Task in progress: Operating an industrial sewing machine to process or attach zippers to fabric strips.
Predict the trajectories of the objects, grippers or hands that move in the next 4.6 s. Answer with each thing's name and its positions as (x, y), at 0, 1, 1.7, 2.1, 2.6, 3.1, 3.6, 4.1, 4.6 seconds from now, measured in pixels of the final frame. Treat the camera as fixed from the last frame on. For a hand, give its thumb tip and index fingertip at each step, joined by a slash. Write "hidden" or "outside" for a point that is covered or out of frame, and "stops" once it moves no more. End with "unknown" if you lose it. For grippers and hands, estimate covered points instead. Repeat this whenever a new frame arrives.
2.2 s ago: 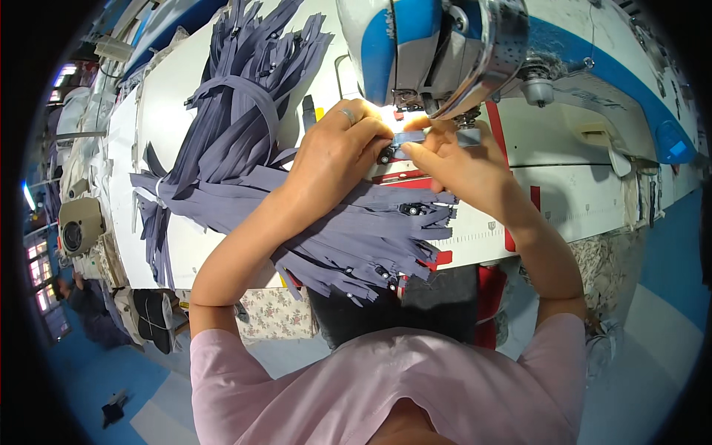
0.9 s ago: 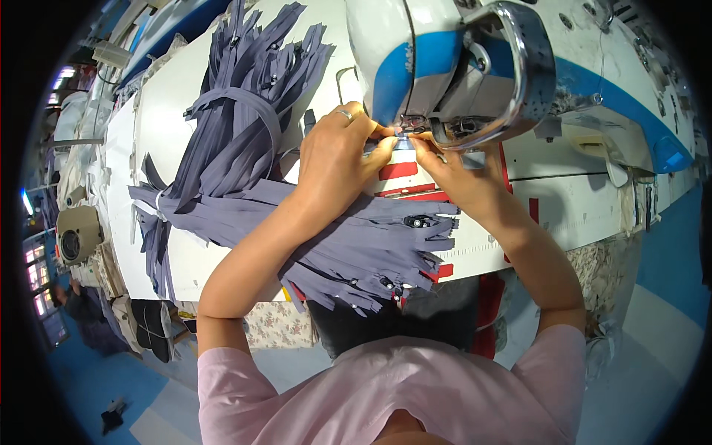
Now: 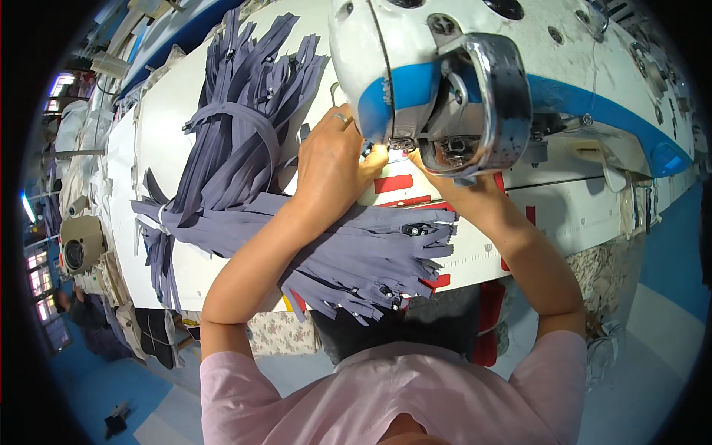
grey-purple zipper: (368, 148) (367, 149) (365, 147) (366, 146) (369, 145) (371, 141) (208, 165) hidden hidden
grey-purple zipper: hidden hidden hidden hidden hidden hidden (322, 205) (383, 205) (377, 178)
left hand: (374, 154)/(370, 131) (377, 153)/(374, 130) (375, 157)/(370, 132) (372, 150)/(372, 129) (373, 152)/(370, 130) (375, 150)/(368, 127) (283, 82)/(278, 70) (382, 219)/(368, 201) (370, 162)/(365, 155)
right hand: (418, 167)/(410, 142) (425, 160)/(418, 137) (440, 176)/(428, 159) (433, 166)/(421, 140) (421, 164)/(410, 130) (426, 161)/(415, 129) (424, 202)/(429, 182) (428, 197)/(421, 183) (434, 170)/(438, 159)

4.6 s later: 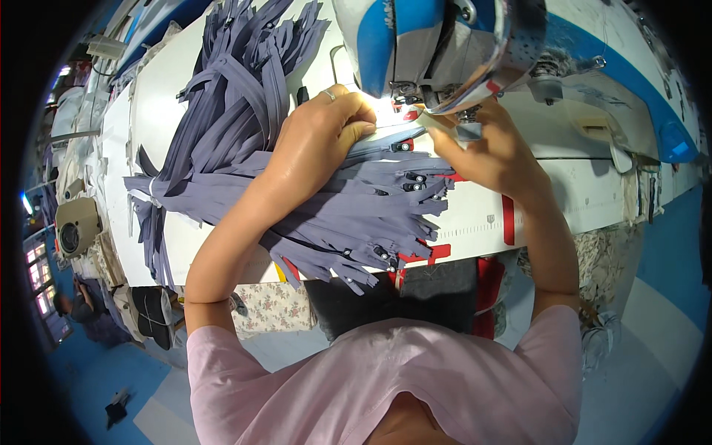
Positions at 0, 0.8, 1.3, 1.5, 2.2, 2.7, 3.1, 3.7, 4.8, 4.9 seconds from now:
grey-purple zipper: (376, 142) (401, 133) (397, 127) (398, 127) (365, 110) (380, 112) (380, 116) (380, 117) (367, 113) (366, 112)
left hand: (369, 126)/(363, 119) (387, 141)/(384, 126) (382, 134)/(378, 125) (380, 135)/(376, 125) (369, 117)/(363, 104) (366, 112)/(367, 99) (365, 119)/(361, 109) (363, 113)/(369, 96) (369, 114)/(367, 95) (371, 114)/(368, 93)
right hand: (436, 136)/(440, 123) (421, 130)/(423, 125) (422, 131)/(422, 123) (423, 133)/(422, 123) (422, 122)/(414, 104) (417, 117)/(422, 116) (411, 125)/(414, 91) (419, 130)/(412, 102) (442, 131)/(428, 109) (443, 131)/(429, 108)

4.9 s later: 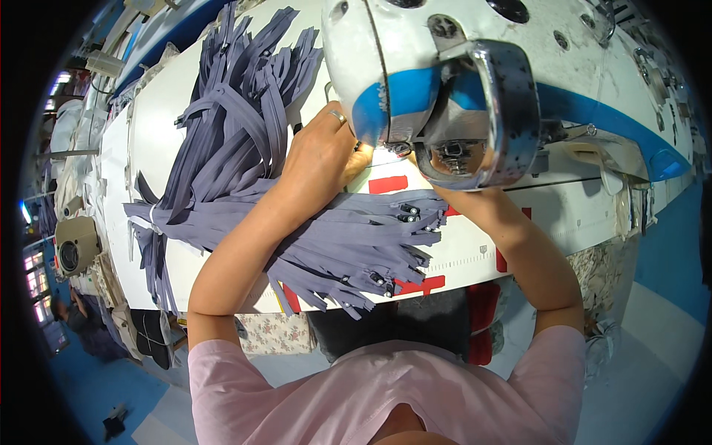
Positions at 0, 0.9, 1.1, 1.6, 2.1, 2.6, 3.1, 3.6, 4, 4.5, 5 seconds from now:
grey-purple zipper: (360, 146) (196, 164) (220, 137) hidden hidden hidden hidden hidden hidden hidden hidden
grey-purple zipper: hidden (334, 196) (392, 193) (396, 171) (396, 167) (379, 156) (396, 153) (398, 151) (388, 152) (350, 146) (351, 146)
left hand: (366, 149)/(363, 128) (279, 100)/(283, 85) (384, 206)/(375, 195) (382, 179)/(373, 171) (384, 180)/(375, 172) (365, 158)/(351, 144) (381, 170)/(377, 160) (383, 166)/(381, 156) (376, 158)/(371, 148) (365, 149)/(358, 133) (363, 150)/(358, 134)
right hand: (436, 160)/(422, 138) (421, 202)/(424, 181) (413, 190)/(415, 173) (413, 175)/(413, 168) (417, 170)/(415, 161) (405, 165)/(409, 145) (423, 169)/(419, 148) (431, 167)/(431, 159) (417, 172)/(412, 145) (432, 166)/(417, 146) (439, 159)/(423, 153)

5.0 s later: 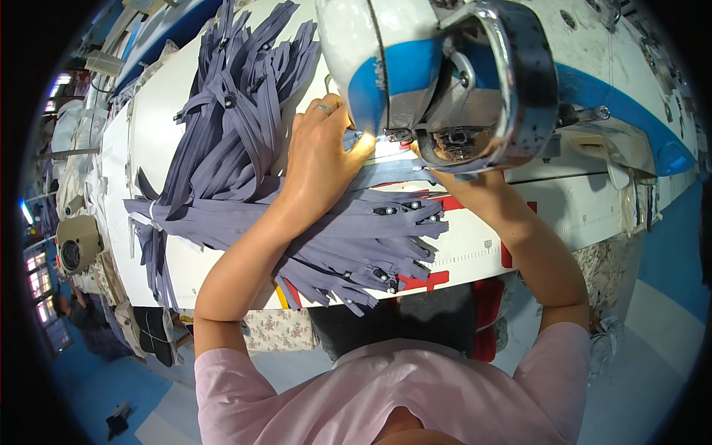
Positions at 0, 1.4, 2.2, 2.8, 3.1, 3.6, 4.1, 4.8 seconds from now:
grey-purple zipper: (353, 139) (351, 137) (354, 136) (227, 135) stops
grey-purple zipper: (378, 174) (378, 174) (378, 174) (402, 169) (417, 162) (384, 149) (397, 146) (391, 148)
left hand: (364, 143)/(359, 126) (366, 143)/(357, 123) (365, 142)/(354, 118) (374, 171)/(376, 152) (392, 169)/(393, 161) (367, 151)/(353, 141) (383, 168)/(381, 159) (380, 155)/(368, 141)
right hand: (442, 153)/(426, 146) (436, 155)/(436, 159) (436, 164)/(418, 145) (448, 158)/(457, 152) (433, 169)/(444, 161) (420, 153)/(427, 143) (413, 160)/(414, 149) (417, 153)/(416, 137)

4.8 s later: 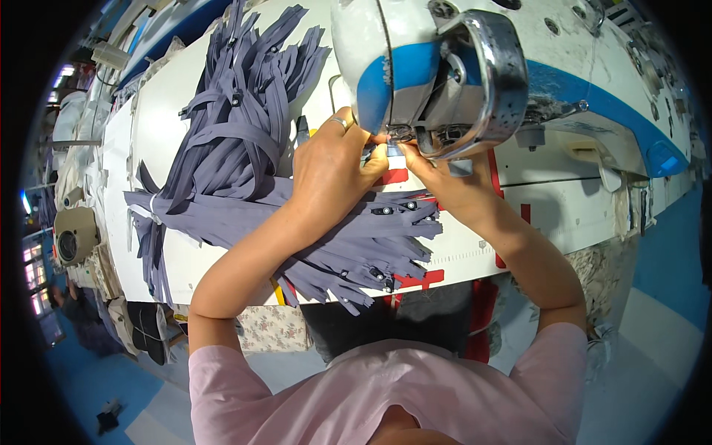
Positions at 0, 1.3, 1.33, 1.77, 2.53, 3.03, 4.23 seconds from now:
grey-purple zipper: (389, 150) (369, 148) (369, 148) (365, 147) (364, 146) (363, 143) (235, 126)
left hand: (379, 156)/(368, 143) (379, 161)/(362, 139) (379, 161)/(362, 138) (376, 158)/(363, 129) (374, 157)/(358, 134) (372, 152)/(360, 122) (358, 169)/(370, 158)
right hand: (415, 156)/(414, 140) (423, 167)/(411, 144) (423, 167)/(411, 144) (425, 169)/(414, 145) (419, 161)/(421, 134) (432, 162)/(423, 152) (417, 172)/(417, 160)

